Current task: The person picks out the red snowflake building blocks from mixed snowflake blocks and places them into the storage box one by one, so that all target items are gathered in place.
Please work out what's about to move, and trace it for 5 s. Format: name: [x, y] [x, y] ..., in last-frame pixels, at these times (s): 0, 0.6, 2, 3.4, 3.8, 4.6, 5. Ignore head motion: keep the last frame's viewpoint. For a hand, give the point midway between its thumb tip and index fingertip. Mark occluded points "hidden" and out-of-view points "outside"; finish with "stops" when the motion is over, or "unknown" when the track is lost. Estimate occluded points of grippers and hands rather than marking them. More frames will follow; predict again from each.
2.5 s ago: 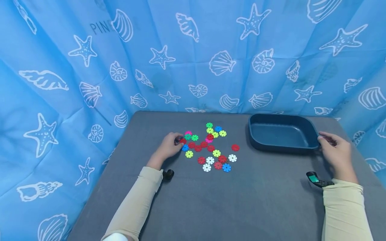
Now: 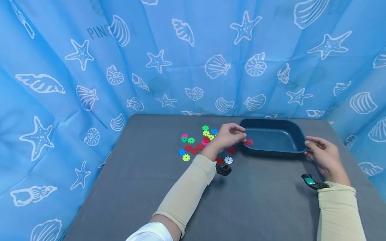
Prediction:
red snowflake block: [249, 143] [279, 140] stops
red snowflake block: [232, 150] [232, 150] [228, 147] hidden [248, 145] stops
left hand: [249, 133] [235, 141] [233, 146] [249, 132] [232, 131] [211, 136] [211, 138]

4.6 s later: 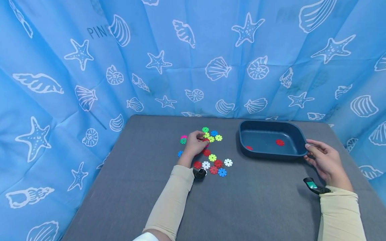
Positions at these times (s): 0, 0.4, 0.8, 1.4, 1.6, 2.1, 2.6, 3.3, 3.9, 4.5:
red snowflake block: [206, 141] [206, 141] [206, 141] [208, 137] [212, 135] [231, 136] [246, 139] [284, 138] stops
left hand: [211, 138] [211, 140] [212, 141] [213, 137] [216, 135] [236, 136] [251, 138] [243, 136] [210, 135] [196, 143]

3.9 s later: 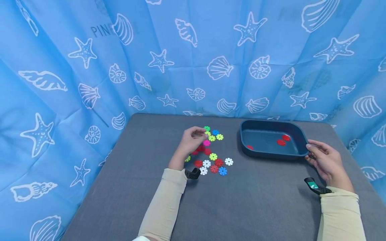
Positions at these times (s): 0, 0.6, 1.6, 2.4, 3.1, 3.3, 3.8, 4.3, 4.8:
red snowflake block: hidden hidden [188, 146] [217, 137] [248, 146] [290, 156] stops
left hand: [211, 134] [197, 141] [195, 147] [221, 136] [249, 136] [249, 136] [230, 133] [207, 135] [201, 144]

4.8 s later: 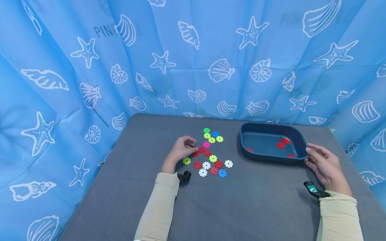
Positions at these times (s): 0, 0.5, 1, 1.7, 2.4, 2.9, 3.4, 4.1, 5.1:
red snowflake block: [195, 154] [195, 152] [196, 148] [223, 140] [245, 142] [246, 140] [292, 154] stops
left hand: [201, 146] [202, 151] [203, 147] [230, 140] [250, 141] [250, 139] [242, 136] [205, 136] [207, 149]

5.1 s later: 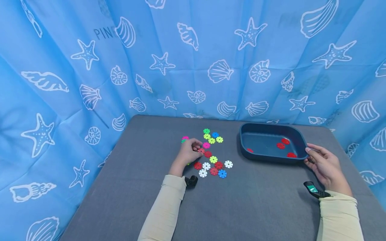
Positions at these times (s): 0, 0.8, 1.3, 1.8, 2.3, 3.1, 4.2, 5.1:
red snowflake block: [201, 151] [207, 146] [230, 141] [245, 145] [254, 150] stops
left hand: [207, 149] [213, 145] [235, 141] [250, 144] [250, 142] [220, 138] [213, 152] [213, 155]

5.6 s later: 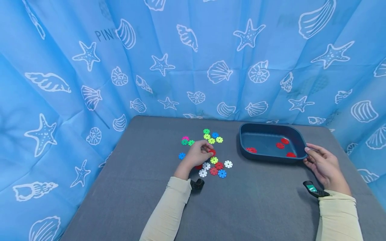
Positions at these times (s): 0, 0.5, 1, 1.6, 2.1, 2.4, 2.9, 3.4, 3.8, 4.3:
red snowflake block: [212, 152] [226, 149] [237, 145] hidden hidden hidden hidden hidden hidden hidden
red snowflake block: [199, 167] [199, 167] [199, 167] [199, 167] [199, 167] [199, 167] [199, 167] [198, 166] [196, 165] [198, 160]
left hand: [217, 152] [231, 149] [241, 143] [246, 142] [234, 142] [219, 145] [208, 159] [204, 165] [204, 165] [205, 161]

